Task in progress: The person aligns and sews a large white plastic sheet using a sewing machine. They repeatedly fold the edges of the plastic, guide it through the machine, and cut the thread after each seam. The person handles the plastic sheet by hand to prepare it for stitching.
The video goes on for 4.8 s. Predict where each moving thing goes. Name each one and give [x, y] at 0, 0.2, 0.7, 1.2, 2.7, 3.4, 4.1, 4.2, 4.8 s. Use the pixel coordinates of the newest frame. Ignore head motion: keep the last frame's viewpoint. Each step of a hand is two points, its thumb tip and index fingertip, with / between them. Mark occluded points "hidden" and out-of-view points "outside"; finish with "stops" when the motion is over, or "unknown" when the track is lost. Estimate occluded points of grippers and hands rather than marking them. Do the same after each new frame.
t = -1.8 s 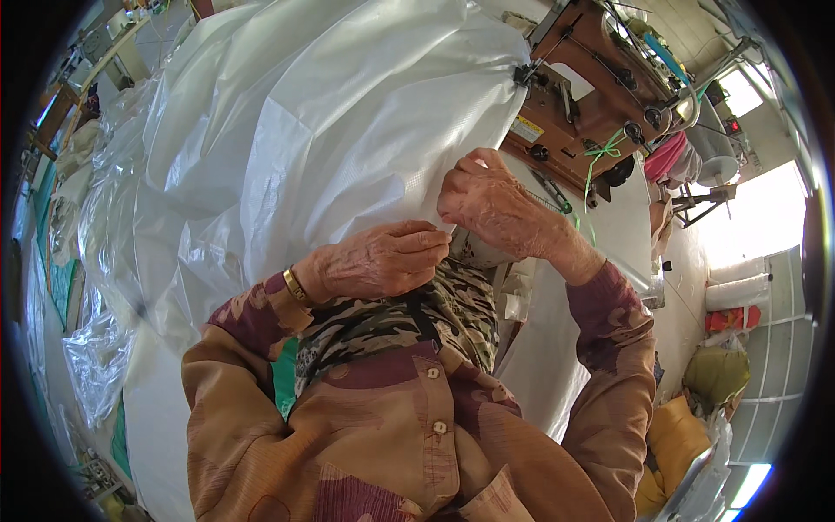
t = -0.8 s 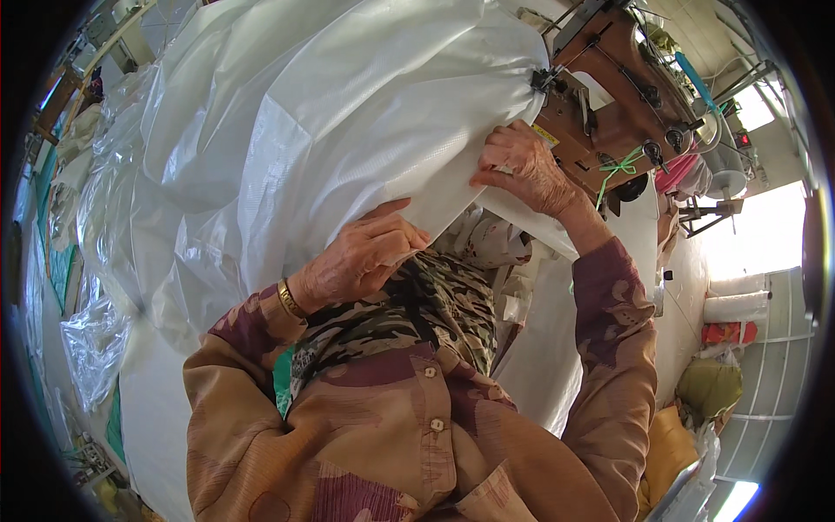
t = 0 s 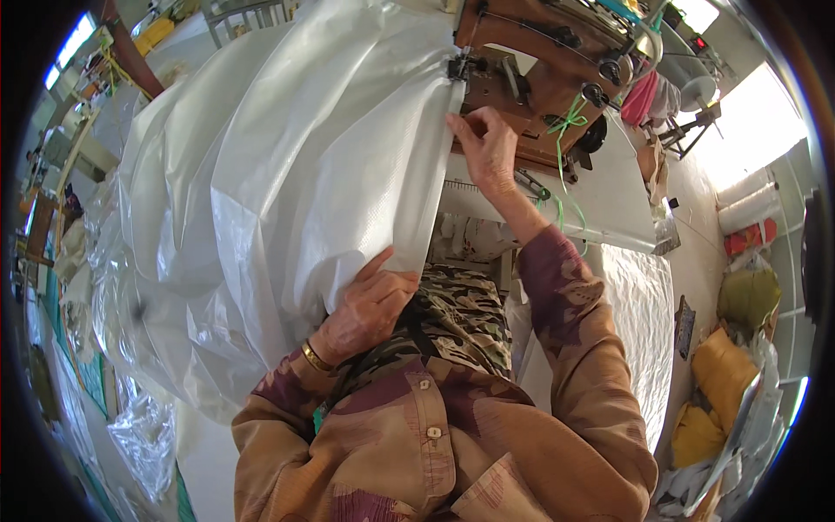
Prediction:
white woven plastic sack: [287, 196] [282, 185] [284, 160] [281, 161] [297, 153] [280, 151] [271, 159] [268, 162] [246, 176]
left hand: [400, 295]/[404, 302] [411, 293]/[414, 299] [425, 231]/[428, 232] [446, 136]/[454, 133] [436, 160]/[442, 139] [430, 124]/[439, 109] [425, 118]/[432, 101] [422, 112]/[430, 95] [389, 86]/[389, 80]
right hand: [444, 120]/[462, 126] [432, 126]/[435, 146] [438, 121]/[432, 146] [458, 122]/[460, 122] [451, 129]/[452, 115] [443, 127]/[449, 97] stops

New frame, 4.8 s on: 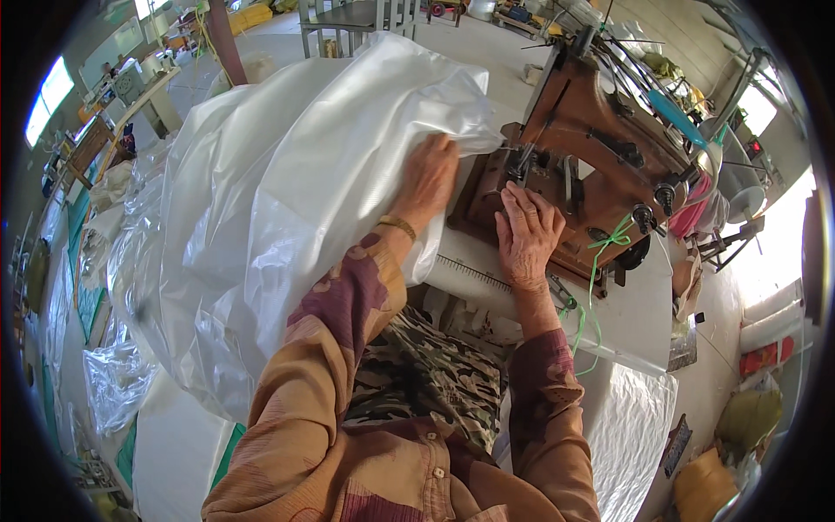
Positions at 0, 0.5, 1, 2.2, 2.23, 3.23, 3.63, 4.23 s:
white woven plastic sack: [294, 202] [282, 205] [281, 206] [279, 218] [280, 216] [265, 242] [240, 265] [294, 230]
dark thread snips on green string: [561, 292] [561, 292] [547, 278] [503, 163] [502, 161] [525, 233] [538, 255] [555, 286]
left hand: [451, 159]/[454, 152] [418, 167]/[416, 158] [421, 167]/[419, 157] [422, 165]/[419, 160] [423, 165]/[419, 160] [457, 213]/[447, 191] [203, 356]/[169, 346] [291, 292]/[276, 283]
right hand: [499, 215]/[506, 191] [544, 276]/[556, 269] [554, 305]/[556, 287] [497, 173]/[517, 172] [494, 170]/[513, 168] [481, 236]/[494, 212] [352, 147]/[385, 104] [367, 263]/[376, 196]

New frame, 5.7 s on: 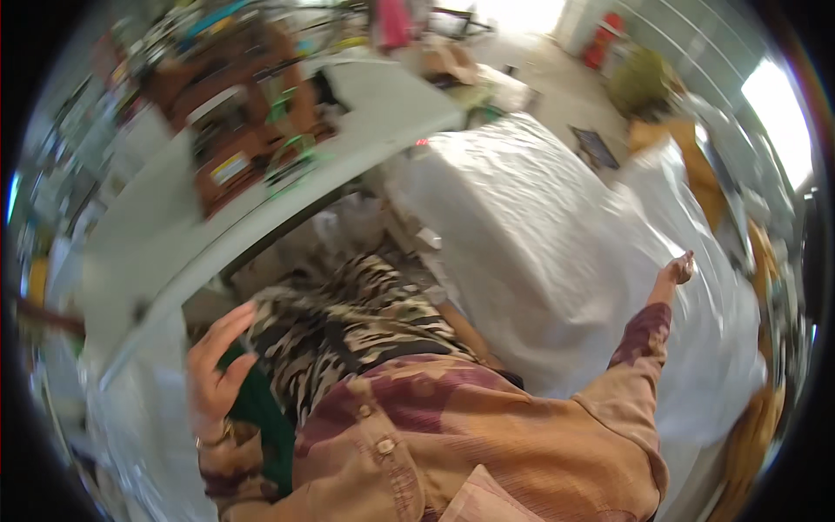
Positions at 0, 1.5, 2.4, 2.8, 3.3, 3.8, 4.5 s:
white woven plastic sack: hidden [173, 448] [186, 443] [194, 426] [256, 382] [239, 378] [242, 369]
left hand: [257, 359]/[249, 318] [194, 432]/[196, 436] [252, 453]/[252, 458] [304, 460]/[300, 464] [292, 441]/[288, 436] [305, 327]/[296, 331] [299, 323]/[305, 329]
right hand: [689, 249]/[689, 251] [237, 219]/[232, 217] [220, 394]/[228, 414] [190, 350]/[188, 348] [304, 331]/[304, 334] [301, 312]/[307, 324] [307, 310]/[307, 319]

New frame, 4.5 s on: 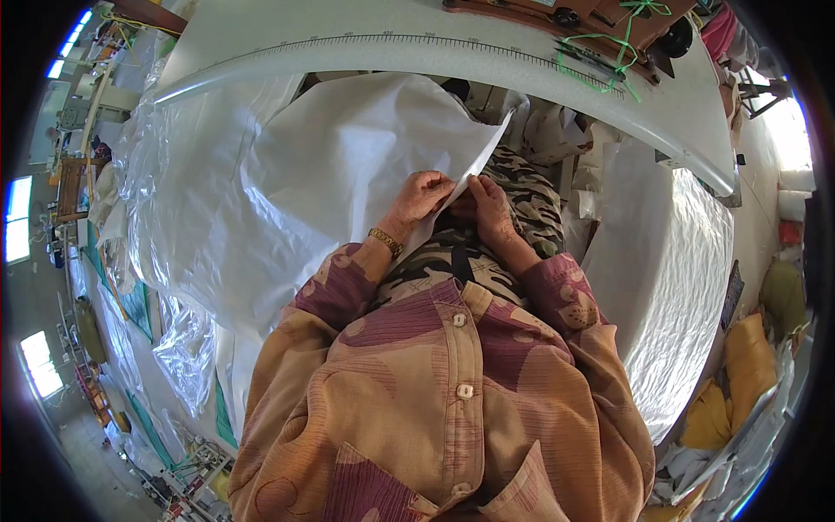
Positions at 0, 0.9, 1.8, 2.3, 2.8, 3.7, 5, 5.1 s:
white woven plastic sack: [359, 170] [359, 171] [431, 179] [393, 153] [273, 82] [344, 106] [251, 122] [248, 120]
right hand: [472, 176]/[462, 182] [467, 182]/[461, 181] [674, 262]/[664, 259] [544, 341]/[584, 206] [599, 276]/[603, 268] [268, 32]/[265, 30] [218, 64]/[225, 43] [217, 65]/[225, 43]

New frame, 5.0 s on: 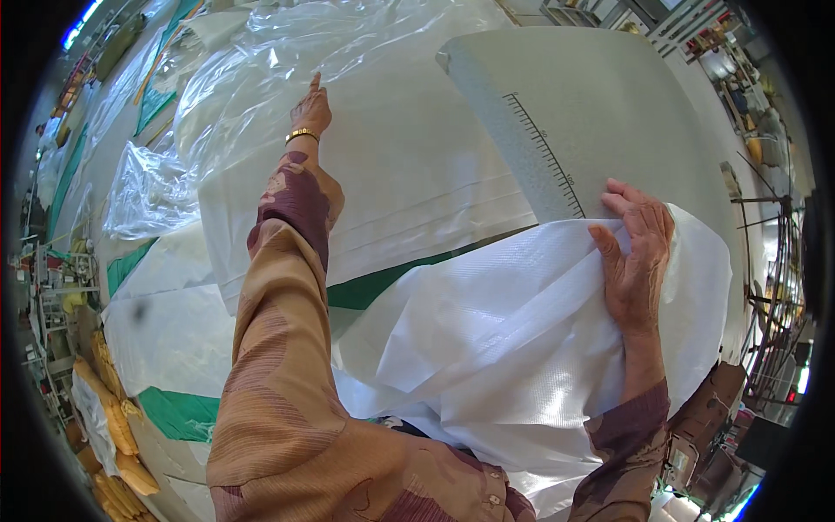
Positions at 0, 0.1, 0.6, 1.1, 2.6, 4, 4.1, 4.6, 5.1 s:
white woven plastic sack: [522, 339] [524, 337] [525, 344] [551, 355] [635, 457] stops
clear plastic liner bag: [294, 65] [294, 65] [321, 61] [336, 152] [485, 351] [544, 390] [552, 395] [536, 347] [304, 232]
left hand: [317, 106]/[323, 96] [323, 101]/[329, 89] [336, 115]/[336, 112] [367, 445]/[362, 463] [438, 444]/[422, 418] [464, 430]/[462, 420] [474, 457]/[468, 449] [409, 478]/[385, 487] unknown
right hand: [589, 225]/[612, 199] [587, 226]/[612, 202] [590, 219]/[610, 198] [609, 208]/[630, 187] [597, 501]/[620, 487] [657, 492]/[663, 477] [656, 490]/[663, 476] [641, 493]/[648, 480] [392, 469]/[395, 456]

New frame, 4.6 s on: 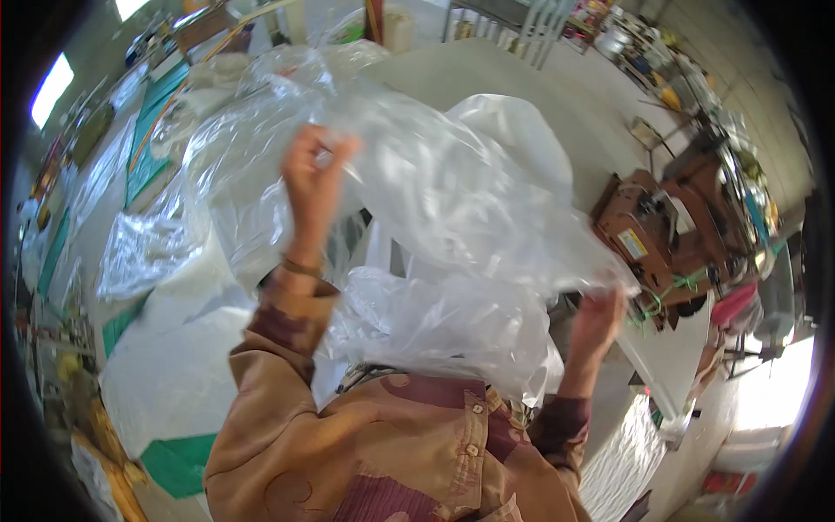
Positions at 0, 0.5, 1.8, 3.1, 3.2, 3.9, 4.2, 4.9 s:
clear plastic liner bag: [457, 222] [337, 162] [458, 272] [483, 291] [484, 290] [492, 270] [506, 247] [487, 206]
right hand: [619, 288]/[615, 274] [364, 304]/[365, 295] [551, 224]/[558, 209] [579, 264]/[572, 260] [581, 262]/[573, 257] [599, 232]/[586, 232] [623, 199]/[611, 206] [464, 302]/[468, 261]

